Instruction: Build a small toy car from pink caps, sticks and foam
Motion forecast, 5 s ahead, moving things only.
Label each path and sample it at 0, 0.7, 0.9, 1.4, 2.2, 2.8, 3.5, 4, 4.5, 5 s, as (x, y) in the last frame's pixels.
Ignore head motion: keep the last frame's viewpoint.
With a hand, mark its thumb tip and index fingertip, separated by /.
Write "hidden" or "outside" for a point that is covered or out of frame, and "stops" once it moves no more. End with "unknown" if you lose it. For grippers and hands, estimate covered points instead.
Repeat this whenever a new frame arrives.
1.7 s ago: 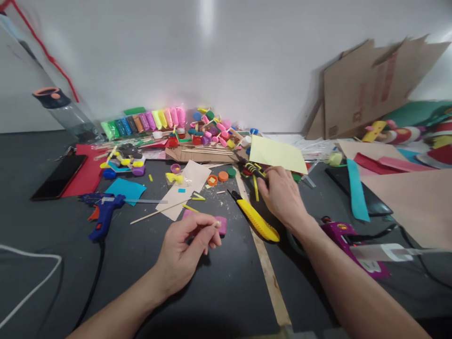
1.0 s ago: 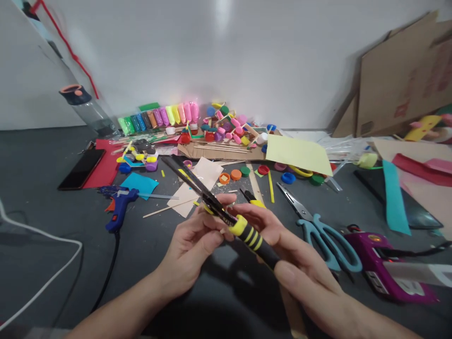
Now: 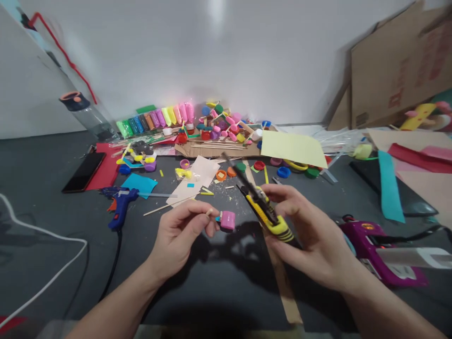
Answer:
black and yellow snips: (263, 207) (251, 228) (249, 229) (250, 231) (251, 230) (251, 230) (258, 217) (250, 227) (256, 222) (253, 227)
short wooden stick: (210, 214) (218, 223) (220, 224) (221, 226) (220, 223) (223, 224) (219, 216) (219, 220) stops
left hand: (207, 215)/(217, 216) (217, 222)/(226, 230) (218, 222)/(224, 237) (221, 223)/(221, 246) (218, 222)/(224, 233) (221, 225)/(224, 238) (216, 217)/(225, 221) (217, 219)/(218, 226) (216, 219)/(220, 223) (216, 218)/(223, 230)
right hand: (265, 231)/(274, 226) (262, 240)/(243, 202) (264, 243)/(243, 204) (266, 247)/(242, 211) (260, 235)/(243, 208) (261, 239)/(243, 218) (262, 228)/(251, 210) (257, 234)/(245, 215) (258, 230)/(247, 214) (264, 233)/(252, 221)

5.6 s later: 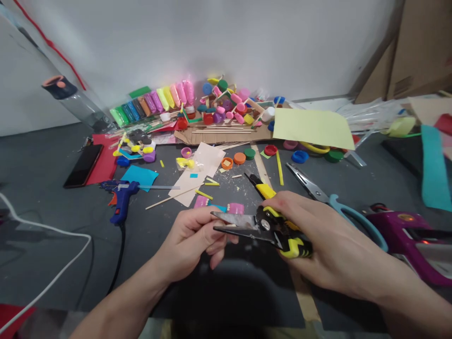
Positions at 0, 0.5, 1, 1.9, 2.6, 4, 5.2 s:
black and yellow snips: (270, 228) (278, 213) (272, 227) (273, 223) (273, 225) (304, 173) (304, 177)
short wooden stick: (227, 226) (227, 224) (229, 224) (225, 217) (227, 225) (221, 216) (248, 224)
left hand: (227, 224)/(235, 240) (225, 219)/(232, 238) (225, 222)/(232, 235) (222, 219)/(224, 221) (226, 222)/(229, 230) (222, 214)/(230, 233) (215, 207)/(232, 216)
right hand: (282, 236)/(264, 220) (279, 226)/(267, 208) (284, 233)/(269, 218) (282, 231)/(268, 214) (291, 231)/(276, 222) (302, 179)/(316, 176) (252, 225)/(252, 232)

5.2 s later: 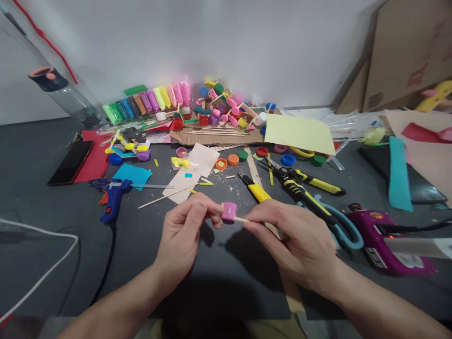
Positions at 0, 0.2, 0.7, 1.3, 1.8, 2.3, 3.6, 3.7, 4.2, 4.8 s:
short wooden stick: (241, 219) (236, 225) (236, 225) (208, 205) (201, 198) (202, 201) (205, 202) (205, 201) (203, 200) (197, 182)
toy car with pink caps: (222, 210) (222, 210) (222, 210) (208, 208) (211, 208) (209, 216) (208, 217) stops
left hand: (211, 204)/(226, 212) (237, 226)/(238, 218) (233, 227)/(236, 230) (199, 204)/(201, 194) (207, 206)/(196, 208) (202, 202)/(199, 208) (205, 200)/(203, 206) (204, 200)/(203, 206) (205, 202)/(204, 199) (193, 184)/(197, 187)
right hand: (245, 221)/(244, 227) (243, 222)/(241, 230) (239, 220)/(239, 228) (209, 198)/(217, 206) (204, 192)/(208, 196) (204, 192)/(208, 199) (207, 192)/(212, 199) (208, 188)/(212, 195) (209, 195)/(215, 201) (209, 180)/(213, 188)

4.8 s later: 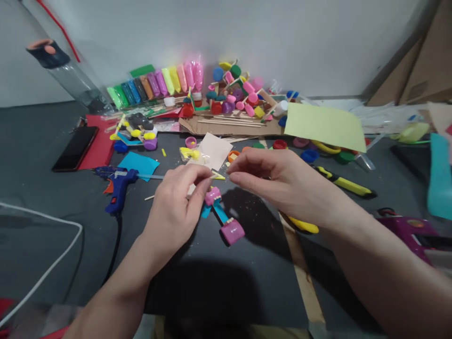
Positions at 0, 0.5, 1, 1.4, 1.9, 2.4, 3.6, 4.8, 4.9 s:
light blue scissors: (358, 218) (358, 218) (358, 218) (358, 218) (358, 218) (358, 218) (358, 218) (434, 331) (413, 318)
short wooden stick: (212, 176) hidden hidden hidden hidden hidden hidden (213, 221) (213, 223)
toy car with pink caps: (222, 215) (221, 214) (223, 192) stops
short yellow straw piece: hidden hidden hidden hidden hidden (219, 169) (290, 198) (255, 212) (253, 212)
left hand: (207, 178)/(212, 181) (201, 176)/(206, 180) (192, 174)/(196, 178) (187, 158)/(188, 158) (177, 150)/(178, 154) (187, 164)/(180, 166) (240, 195)/(227, 209) (258, 214)/(249, 214) (258, 216)/(248, 218)
right hand: (228, 175)/(230, 183) (229, 241)/(245, 232) (246, 196)/(240, 183) (237, 169)/(239, 174) (217, 179)/(222, 176) (221, 173)/(229, 172) (291, 204)/(291, 205) (418, 334)/outside unknown

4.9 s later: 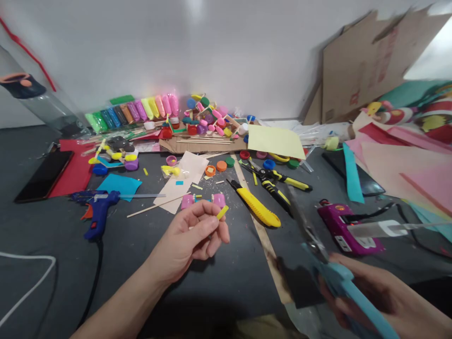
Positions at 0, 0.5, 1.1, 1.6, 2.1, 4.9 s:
light blue scissors: (339, 274) (289, 248) (242, 223) (244, 228) (244, 229) hidden
short yellow straw piece: (222, 213) (201, 195) (209, 202) (211, 200) (211, 200) (209, 231)
left hand: (224, 215)/(220, 218) (199, 193)/(200, 207) (204, 207)/(202, 211) (203, 207)/(206, 211) (204, 208)/(209, 210) (208, 229)/(210, 244)

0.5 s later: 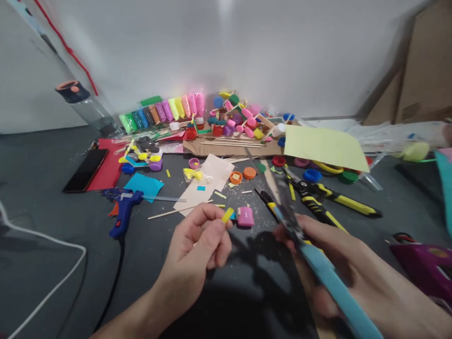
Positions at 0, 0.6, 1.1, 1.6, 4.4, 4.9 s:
light blue scissors: (355, 309) (277, 253) (279, 259) (279, 260) hidden hidden
short yellow straw piece: (227, 216) (235, 222) (238, 220) (238, 221) (232, 256) (234, 259)
left hand: (226, 215)/(224, 228) (229, 228)/(226, 232) (228, 228)/(232, 234) (228, 228)/(235, 234) (232, 253)/(232, 272) (238, 261)/(230, 278)

